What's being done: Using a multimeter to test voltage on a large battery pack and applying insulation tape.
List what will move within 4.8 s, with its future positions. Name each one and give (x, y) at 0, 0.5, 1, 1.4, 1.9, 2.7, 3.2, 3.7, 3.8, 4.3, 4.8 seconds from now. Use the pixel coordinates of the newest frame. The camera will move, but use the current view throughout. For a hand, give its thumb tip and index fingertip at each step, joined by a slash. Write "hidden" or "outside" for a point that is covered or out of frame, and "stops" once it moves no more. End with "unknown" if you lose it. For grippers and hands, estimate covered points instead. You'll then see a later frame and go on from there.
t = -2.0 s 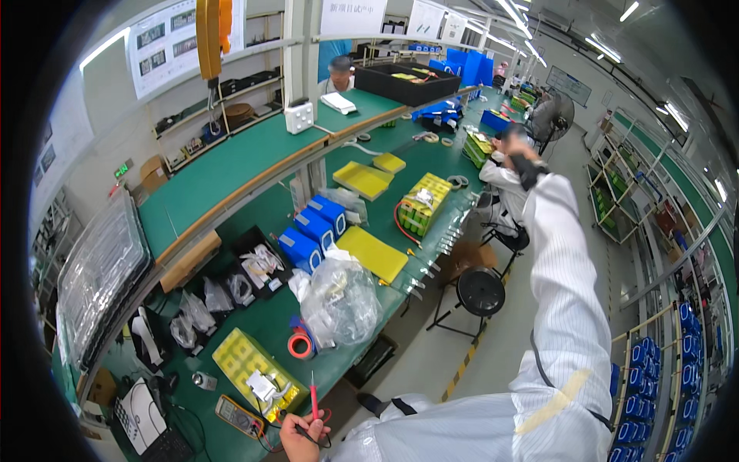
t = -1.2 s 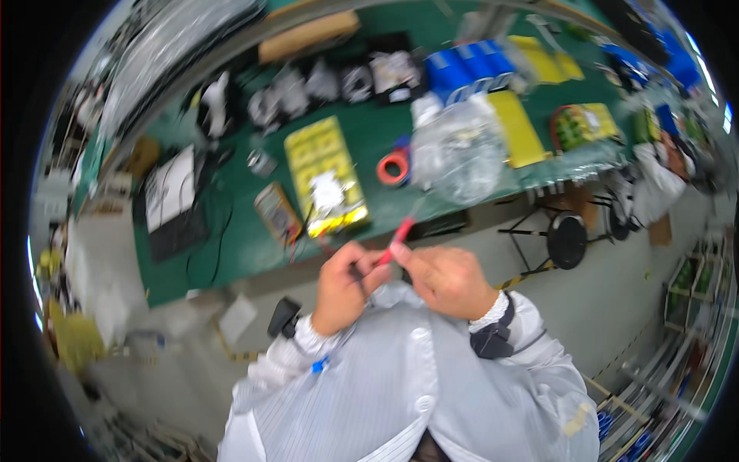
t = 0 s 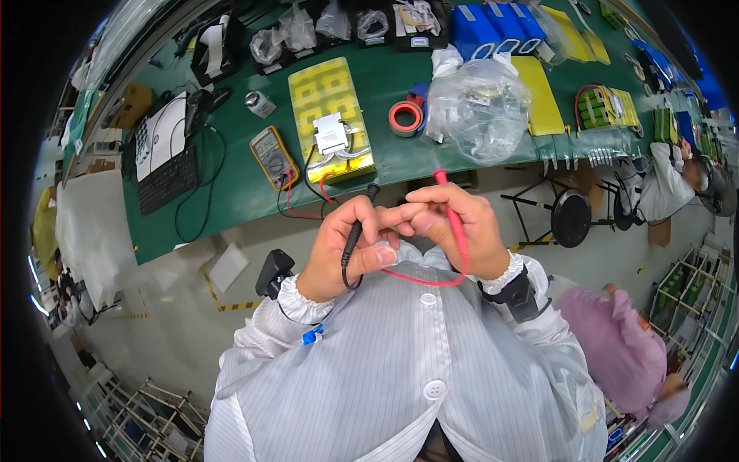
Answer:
red multimeter probe: (451, 210) (466, 196) (490, 185) (494, 183) (444, 227) (395, 238) (403, 223) (404, 224) (401, 216) (372, 213) (360, 203)
black multimeter probe: (358, 224) (393, 216) (425, 197) (436, 215) (391, 252) (333, 264) (342, 258) (343, 252) (336, 244) (318, 228) (321, 217)
left hand: (392, 254)/(366, 238) (422, 252)/(396, 222) (452, 236)/(424, 201) (473, 253)/(453, 230) (430, 297)/(409, 278) (355, 279)/(346, 267) (373, 271)/(357, 260) (371, 264)/(359, 255) (367, 259)/(355, 249) (352, 242)/(349, 231) (353, 237)/(352, 223)
right hand: (416, 217)/(413, 202) (434, 195)/(437, 191) (474, 178)/(466, 182) (469, 181)/(459, 181) (421, 219)/(420, 227) (378, 252)/(373, 240) (384, 238)/(381, 228) (387, 238)/(380, 227) (390, 230)/(377, 215) (371, 231)/(348, 209) (359, 243)/(344, 199)

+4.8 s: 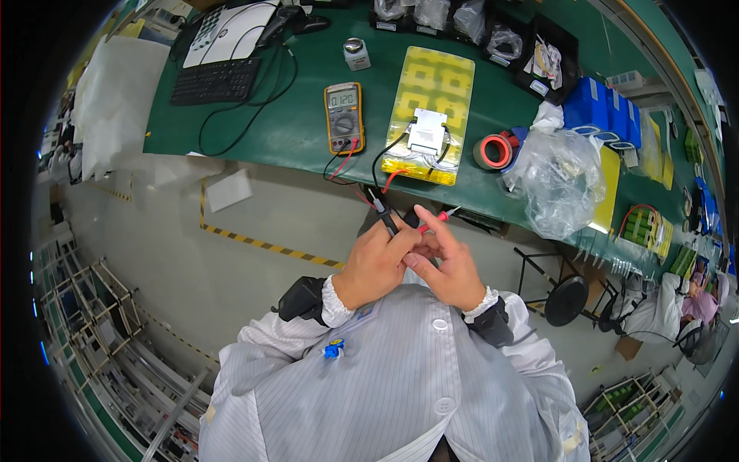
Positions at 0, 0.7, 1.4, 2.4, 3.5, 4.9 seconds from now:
red multimeter probe: (432, 223) (405, 216) (405, 224) (400, 271) (455, 265) (467, 301)
black multimeter probe: (385, 215) (467, 233) (477, 218) (442, 248) (518, 279) (509, 298)
left hand: (405, 250)/(416, 240) (383, 234)/(405, 219) (378, 251)/(393, 234) (422, 272)/(423, 248) (451, 271)/(464, 264) (446, 316)/(464, 311)
right hand: (410, 260)/(417, 209) (456, 242)/(466, 211) (482, 239)/(483, 212) (424, 249)/(420, 236) (501, 269)/(494, 266) (502, 296)/(491, 293)

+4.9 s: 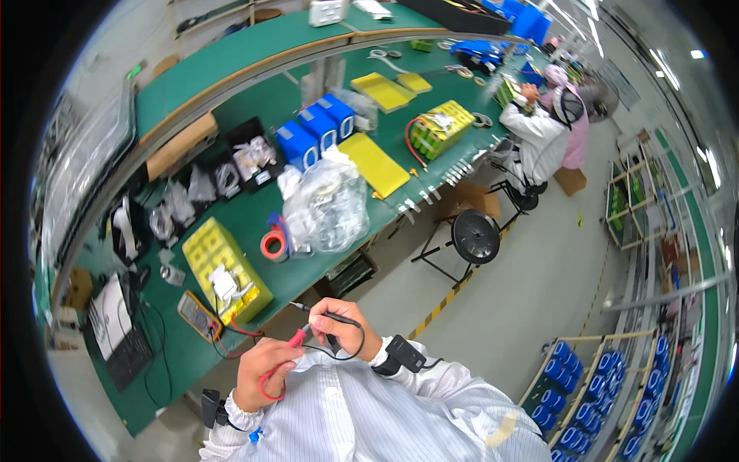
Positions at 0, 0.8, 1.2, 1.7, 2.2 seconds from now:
red multimeter probe: (291, 345) (233, 365) (116, 386) (173, 336) (202, 361)
black multimeter probe: (324, 314) (240, 353) (119, 383) hidden hidden
left hand: (291, 365)/(296, 352) (255, 388)/(233, 351) (115, 380)/(102, 376) (174, 340)/(167, 333) (197, 381)/(195, 368)
right hand: (314, 320)/(313, 326) (259, 363)/(223, 344) (261, 403)/(255, 394) (179, 289)/(176, 276) (319, 368)/(315, 357)

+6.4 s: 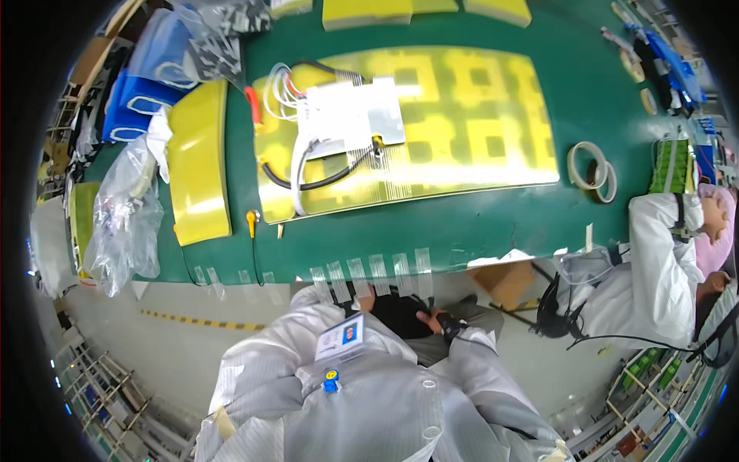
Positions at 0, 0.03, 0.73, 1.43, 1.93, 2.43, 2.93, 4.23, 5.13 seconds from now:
strip of clear filament tape: (320, 284) (320, 284) (320, 284) (320, 284) (320, 284) (320, 284) (320, 284) (342, 277) (358, 328)
round black stool: (400, 315) (406, 310) (418, 294) hidden hidden hidden hidden hidden hidden
left hand: (377, 292)/(368, 284) (378, 284)/(367, 277) (400, 302)/(403, 289) (318, 342)/(325, 321) (343, 320)/(343, 292) (276, 272)/(281, 253) (298, 300)/(293, 279) (309, 289)/(314, 274) (325, 325)/(334, 319)
right hand: (418, 313)/(431, 311) (418, 312)/(432, 310) (440, 299)/(453, 288) (470, 286)/(471, 279) (464, 280)/(458, 276) (487, 294)/(490, 290) (376, 322)/(366, 319) (338, 253)/(344, 251) (380, 329)/(386, 333)

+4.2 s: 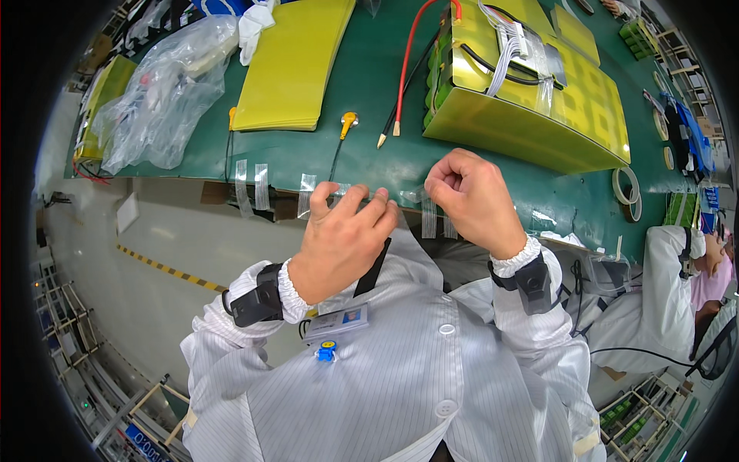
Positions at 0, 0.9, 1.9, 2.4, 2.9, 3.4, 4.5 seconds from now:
strip of clear filament tape: (428, 213) (467, 244) (508, 267) (515, 261) (532, 248) (643, 165) (639, 120)
left hand: (373, 226)/(389, 207) (429, 240)/(426, 245) (508, 254)/(493, 252) (522, 259)/(509, 256) (527, 251)/(519, 243) (478, 134)/(488, 126) (460, 112)/(487, 108)
right hand: (434, 184)/(438, 186) (500, 245)/(519, 241) (517, 283)/(548, 270) (521, 276)/(553, 249) (554, 257)/(549, 247) (621, 210)/(639, 191) (589, 162)/(634, 133)

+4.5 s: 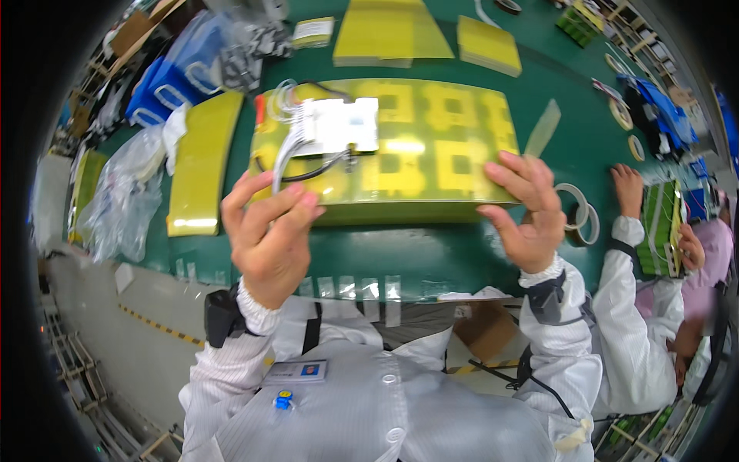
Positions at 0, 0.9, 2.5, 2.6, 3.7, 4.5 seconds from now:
strip of clear filament tape: (542, 129) (559, 125) (533, 134) (533, 133) (543, 136) (554, 140)
left hand: (301, 205)/(311, 200) (316, 204)/(256, 169) (290, 206)/(241, 172) (287, 204)/(236, 174) (329, 207)/(330, 185) (352, 206)/(350, 184)
right hand: (480, 206)/(525, 154) (497, 203)/(539, 148) (467, 205)/(520, 154) (466, 204)/(520, 153) (468, 205)/(529, 157) (473, 204)/(537, 159)

